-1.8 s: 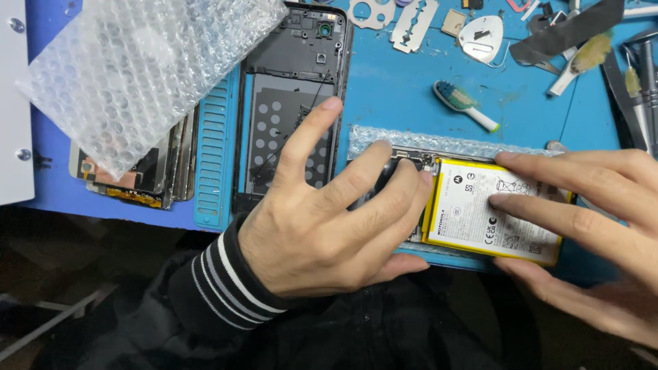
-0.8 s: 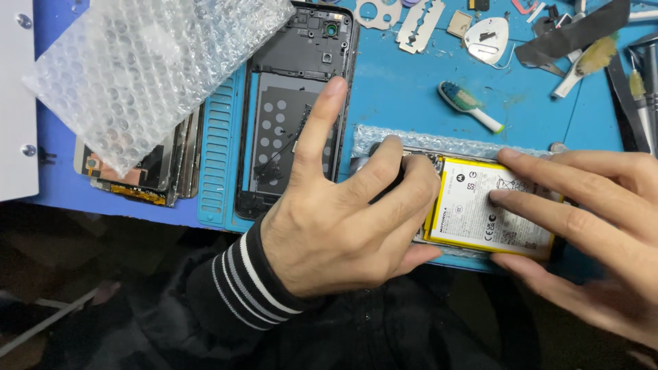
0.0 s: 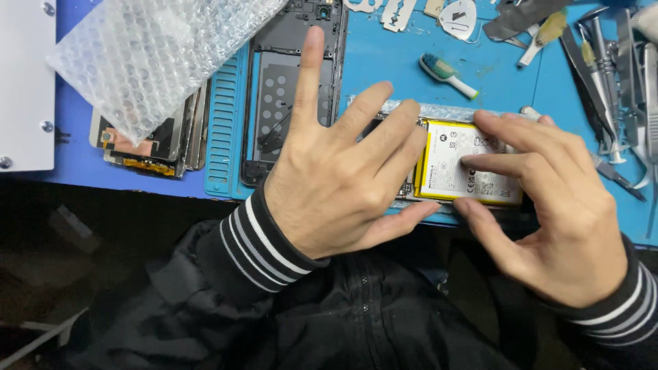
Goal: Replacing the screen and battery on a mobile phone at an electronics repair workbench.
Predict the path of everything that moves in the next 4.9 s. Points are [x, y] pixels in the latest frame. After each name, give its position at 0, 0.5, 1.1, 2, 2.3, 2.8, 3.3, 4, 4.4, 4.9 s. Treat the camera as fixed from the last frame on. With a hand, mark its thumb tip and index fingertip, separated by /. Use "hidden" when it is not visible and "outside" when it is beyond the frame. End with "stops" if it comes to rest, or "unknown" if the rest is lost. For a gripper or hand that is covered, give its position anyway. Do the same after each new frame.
opened Motorola smartphone: [444, 162] [452, 163] [452, 163] [452, 166] [460, 169] [474, 133] [511, 164] [519, 192] [523, 202] [516, 194]
white phone battery with yellow edges: [470, 162] [473, 165] [473, 165] [488, 173] [488, 172] [486, 139] [567, 196] [561, 203] [575, 216] [578, 214]
left hand: [444, 195]/[417, 123] [390, 194]/[388, 74] [397, 210]/[421, 84] [417, 213]/[447, 106] [435, 221]/[475, 119] [444, 188]/[498, 20] [416, 211]/[404, 58] [562, 308]/[571, 204] [549, 308]/[561, 206] [560, 303]/[545, 203]
right hand: [463, 208]/[476, 162] [459, 222]/[471, 151] [592, 217]/outside [471, 215]/[501, 139] [462, 218]/[501, 134] [498, 163]/[496, 119] [556, 187]/[586, 155] [506, 184]/[565, 168] [538, 184]/[571, 158] [518, 203]/[564, 160]

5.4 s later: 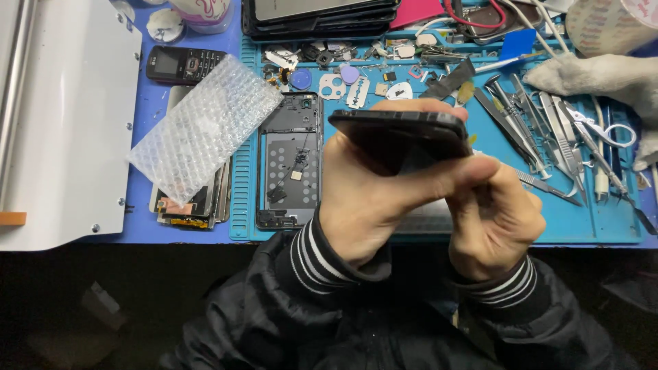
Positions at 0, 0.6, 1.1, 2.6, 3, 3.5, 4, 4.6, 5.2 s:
opened Motorola smartphone: [403, 142] [404, 136] [390, 160] [386, 163] [385, 162] [395, 162] [398, 156] stops
left hand: [472, 181]/[453, 122] [455, 148]/[442, 121] [418, 140]/[426, 119] [417, 146]/[418, 133] [419, 146]/[420, 131] [410, 151]/[412, 132] [402, 148]/[404, 123] [425, 139]/[422, 129] [430, 137]/[425, 129]
right hand: [458, 184]/[464, 164] [436, 186]/[435, 163] [454, 169]/[431, 164] [432, 160]/[434, 168] [435, 160]/[437, 168] [451, 146]/[451, 153] [451, 144]/[436, 136] [458, 143]/[461, 149] [458, 140]/[459, 144]

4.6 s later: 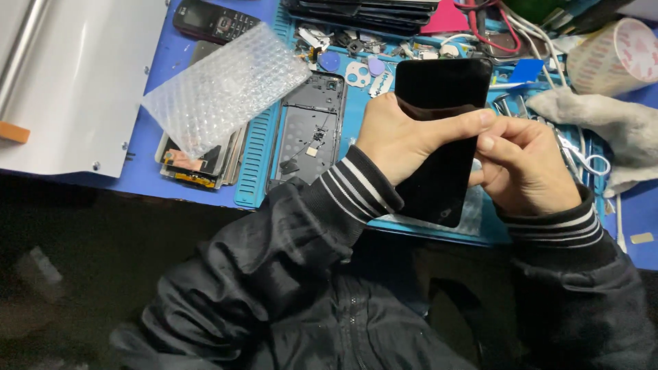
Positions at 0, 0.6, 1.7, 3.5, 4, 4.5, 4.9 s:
opened Motorola smartphone: [437, 144] [436, 141] [436, 141] [462, 133] [461, 135] [453, 134] [447, 138]
right hand: [486, 140]/[486, 147] [484, 138]/[484, 143] [475, 160]/[475, 149] [495, 159]/[495, 139] [493, 159]/[493, 142] [488, 158]/[488, 142] [484, 159]/[482, 142]

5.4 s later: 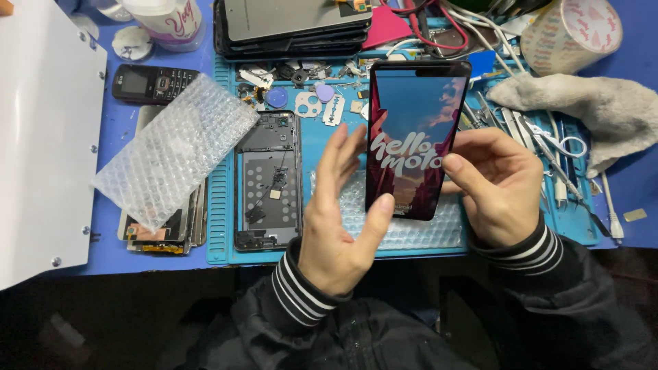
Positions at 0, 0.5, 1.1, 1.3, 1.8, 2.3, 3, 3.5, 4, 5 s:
opened Motorola smartphone: [413, 140] [458, 188] [443, 206] [437, 207] [419, 199] [381, 201] [307, 206] [304, 215] [300, 212] [317, 239]
white phone battery with yellow edges: hidden [448, 193] [461, 202] [471, 205] [441, 213] [436, 223] stops
left hand: [387, 205]/[343, 129] [273, 144]/[369, 116] [451, 214]/[451, 149] [496, 241]/[498, 168] [423, 263]/[407, 215] [410, 269]/[393, 221] [393, 250]/[376, 230] [389, 250]/[374, 234] [387, 247]/[374, 234] [389, 253]/[371, 245]
right hand: [449, 163]/[453, 143] [458, 208]/[466, 193] [440, 250]/[431, 239] [447, 258]/[441, 251] [436, 267]/[431, 248] [459, 214]/[448, 196] [404, 189]/[403, 187] [414, 193]/[411, 166] [415, 199]/[430, 196] [402, 193]/[436, 184]

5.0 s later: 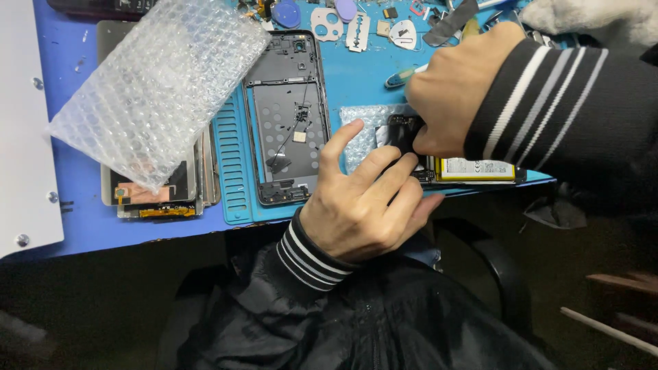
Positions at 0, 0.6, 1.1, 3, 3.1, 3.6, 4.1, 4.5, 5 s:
opened Motorola smartphone: [452, 156] [462, 134] [567, 122] [451, 169] stops
white phone battery with yellow edges: [475, 166] [475, 166] [475, 166] [560, 91] [512, 112] [318, 78] [290, 118] [285, 125] [292, 117]
left hand: [433, 187]/[414, 179] [427, 181]/[411, 174] [456, 184]/[463, 128] [457, 226]/[459, 189] [422, 228]/[422, 188] [229, 205]/[201, 185] [260, 195]/[247, 176] [315, 209]/[318, 197] [515, 162]/[554, 150]
right hand: [427, 124]/[466, 111] [509, 149]/[507, 130] [522, 187]/[519, 110] [560, 140]/[540, 111] [529, 146]/[517, 90] [344, 75]/[306, 37] [305, 108]/[262, 94] [308, 111]/[270, 78] [625, 23]/[570, 10]

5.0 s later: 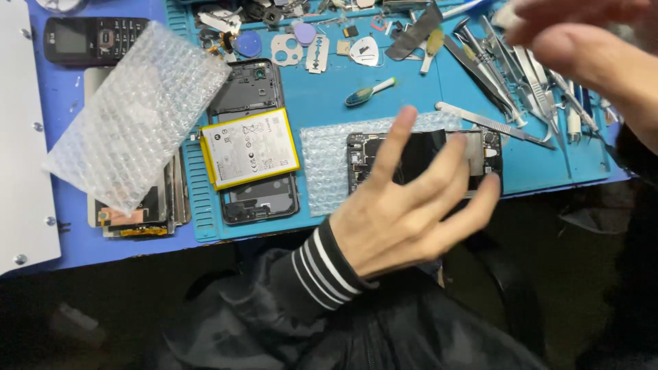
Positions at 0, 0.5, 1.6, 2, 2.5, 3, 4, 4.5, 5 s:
opened Motorola smartphone: [425, 161] [432, 159] [411, 158] [409, 151] [378, 137] [413, 167] [409, 159] [379, 154] [374, 152]
left hand: [457, 182]/[487, 172] [405, 201]/[384, 142] [375, 205]/[367, 161] [371, 211]/[362, 170] [375, 202]/[368, 144] [381, 199]/[367, 143] [383, 201]/[368, 141] [383, 204]/[376, 146] [382, 205]/[375, 151]
right hand: [547, 46]/[510, 30] [465, 180]/[462, 163] [401, 185]/[424, 187] [396, 177]/[449, 186] [383, 185]/[436, 173] [454, 155]/[472, 172] [406, 178]/[442, 202] [395, 194]/[429, 180] [404, 195]/[438, 179]

